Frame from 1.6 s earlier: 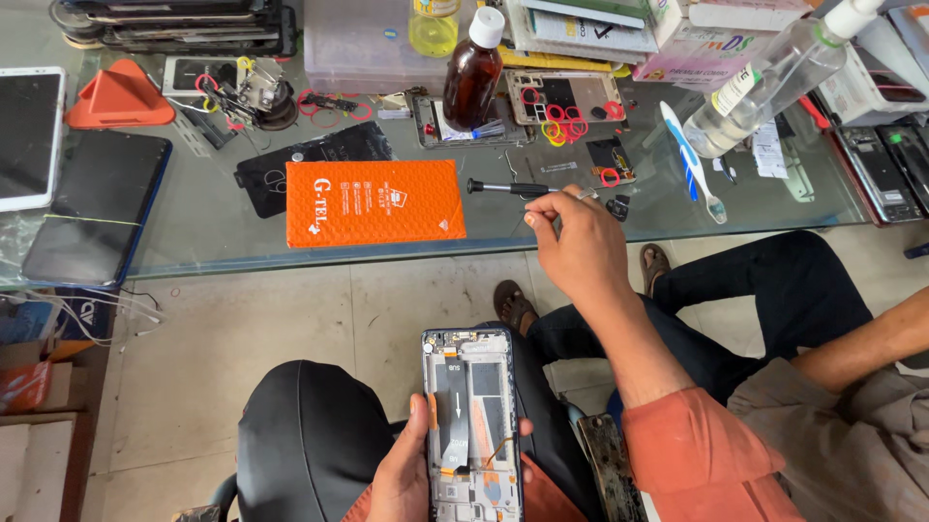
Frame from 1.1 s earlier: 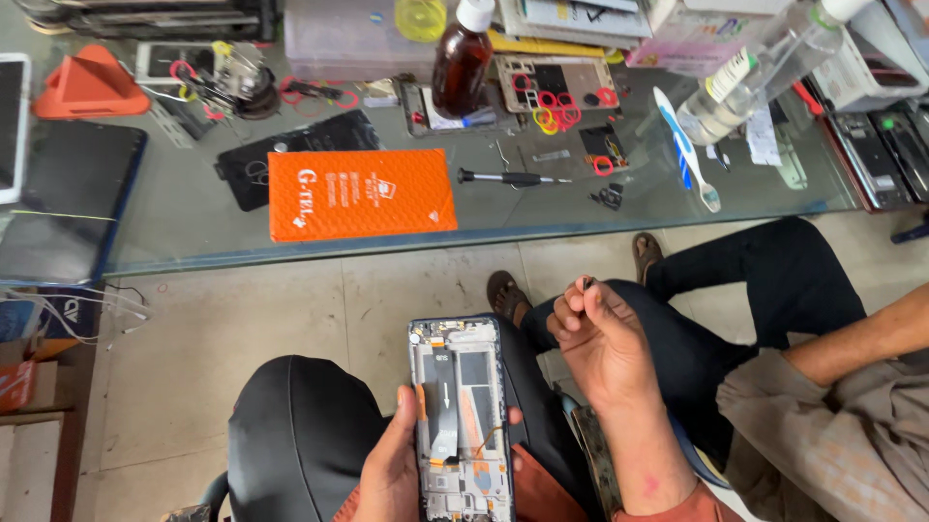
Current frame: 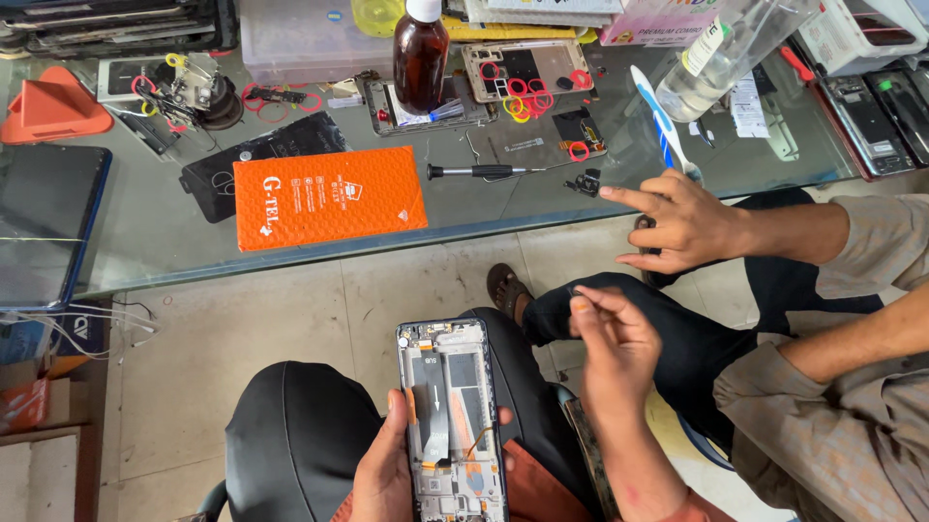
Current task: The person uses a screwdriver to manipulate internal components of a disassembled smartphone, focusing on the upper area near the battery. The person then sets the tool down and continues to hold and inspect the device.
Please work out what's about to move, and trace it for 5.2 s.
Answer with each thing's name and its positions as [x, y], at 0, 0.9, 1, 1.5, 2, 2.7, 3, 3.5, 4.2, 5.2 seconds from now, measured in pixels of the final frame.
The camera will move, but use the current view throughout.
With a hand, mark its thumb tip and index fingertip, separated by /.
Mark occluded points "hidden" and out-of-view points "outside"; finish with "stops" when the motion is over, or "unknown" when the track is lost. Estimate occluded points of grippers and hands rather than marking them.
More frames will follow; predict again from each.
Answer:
opened blue smartphone frame: [451, 426] [451, 424] [452, 428] [464, 430] [464, 432] [466, 436] [465, 443] [465, 440] [469, 451] [457, 439]
small black speaker module: [585, 183] [585, 183] [585, 183] [592, 192] [599, 202] [556, 401] [551, 405] [548, 383] [557, 386] [549, 373]
tiny dark phone component: [578, 284] [491, 205] stops
left hand: [392, 390]/[474, 376] [391, 392]/[472, 376] [392, 392]/[476, 379] [396, 399]/[484, 378] [397, 400]/[486, 380] [402, 406]/[489, 388] [400, 411]/[486, 393] [394, 414]/[487, 393] [391, 422]/[493, 403] [382, 419]/[480, 394]
right hand: [577, 301]/[580, 289] [532, 205]/[535, 185] [567, 196]/[581, 169] [588, 181]/[593, 174] [598, 213]/[605, 189] [584, 405]/[587, 391] [583, 406]/[581, 379] [577, 400]/[579, 380] [574, 406]/[579, 365] [551, 395]/[562, 340]

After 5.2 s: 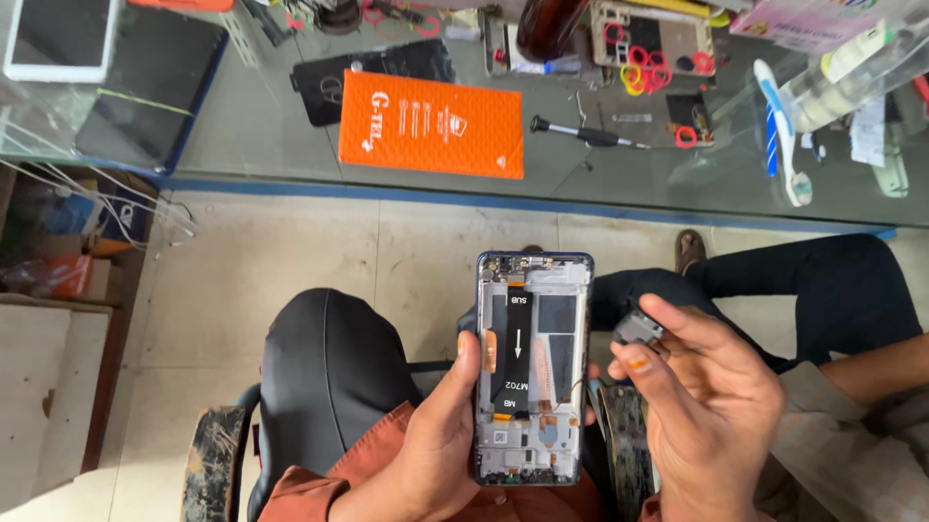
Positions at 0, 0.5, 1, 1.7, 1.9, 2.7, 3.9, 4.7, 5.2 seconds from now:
opened blue smartphone frame: [531, 368] [536, 388] [543, 396] [544, 396] [549, 397] [549, 403] [545, 409] [550, 414] [549, 416]
small black speaker module: [637, 328] [614, 286] [593, 299] [589, 304] [589, 304] [603, 312] [611, 323] [638, 314] [629, 335]
left hand: [464, 331]/[559, 334] [471, 350]/[571, 353] [483, 356]/[578, 370] [484, 358]/[579, 375] [486, 364]/[577, 378] [484, 370]/[581, 388] [480, 380]/[569, 397] [477, 385]/[569, 397] [479, 390]/[568, 399]
right hand: [632, 351]/[653, 301] [602, 311]/[639, 256] [578, 330]/[609, 270] [575, 337]/[604, 269] [573, 335]/[599, 268] [588, 342]/[616, 266] [595, 332]/[607, 299] [642, 311]/[659, 283] [645, 339]/[663, 316]

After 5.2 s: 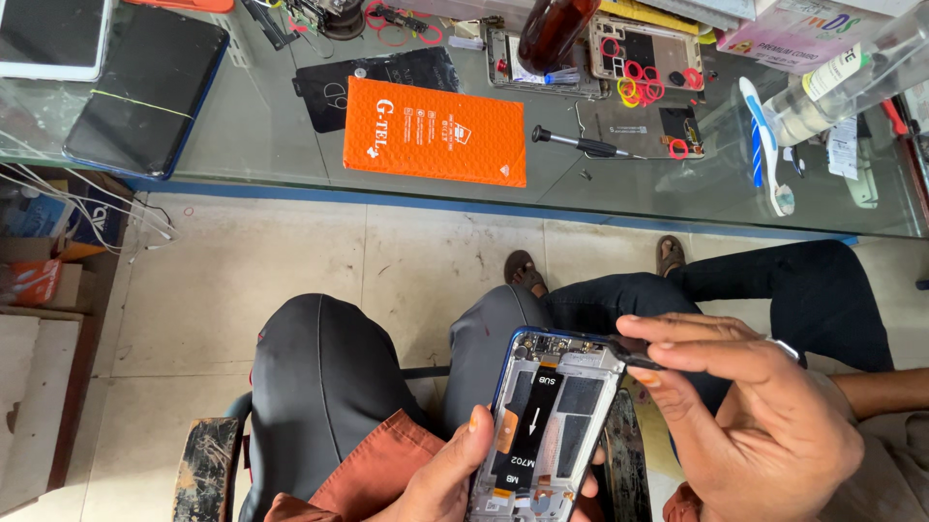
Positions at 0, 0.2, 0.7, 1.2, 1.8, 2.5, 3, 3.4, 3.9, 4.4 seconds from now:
small black speaker module: [633, 357] [617, 360] [579, 372] [574, 361] [587, 351] [580, 355] [576, 354] [588, 346] [622, 355] [599, 361]
right hand: [649, 360]/[668, 339] [625, 366]/[648, 357] [577, 393]/[603, 359] [577, 370]/[596, 339] [604, 379]/[585, 368] [603, 396]/[590, 373] [557, 381]/[590, 355] [582, 371]/[607, 360] [633, 378]/[647, 345] [608, 411]/[608, 370]

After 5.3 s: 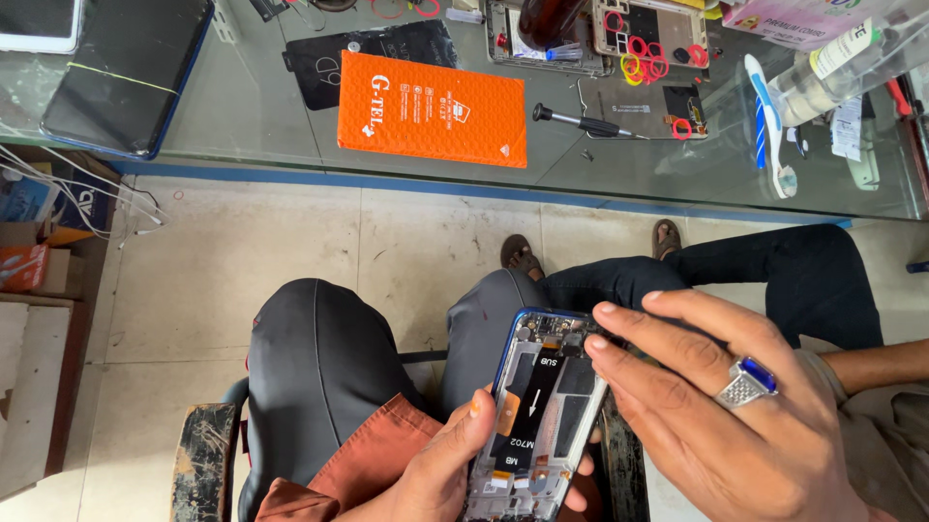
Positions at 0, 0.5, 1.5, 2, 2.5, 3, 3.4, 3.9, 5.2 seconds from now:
opened blue smartphone frame: [541, 418] [544, 428] [547, 434] [546, 438] [546, 435] [546, 433] [539, 430] [540, 436] [525, 431]
small black speaker module: [598, 338] [608, 355] [639, 378] [607, 372] [616, 368] [605, 362] [600, 350] [596, 360] [587, 339]
left hand: [473, 390]/[571, 414] [471, 405]/[561, 382] [487, 406]/[569, 431] [474, 433]/[506, 416] [463, 434]/[510, 425] [470, 436]/[497, 429] [470, 426]/[529, 430] [482, 439]/[537, 404] [460, 396]/[569, 424]
right hand: [612, 378]/[603, 339] [620, 395]/[614, 365] [645, 411]/[662, 405] [614, 401]/[622, 395] [624, 398]/[631, 394] [614, 390]/[618, 373] [613, 377]/[608, 358] [605, 391]/[606, 367] [586, 361]/[585, 347]

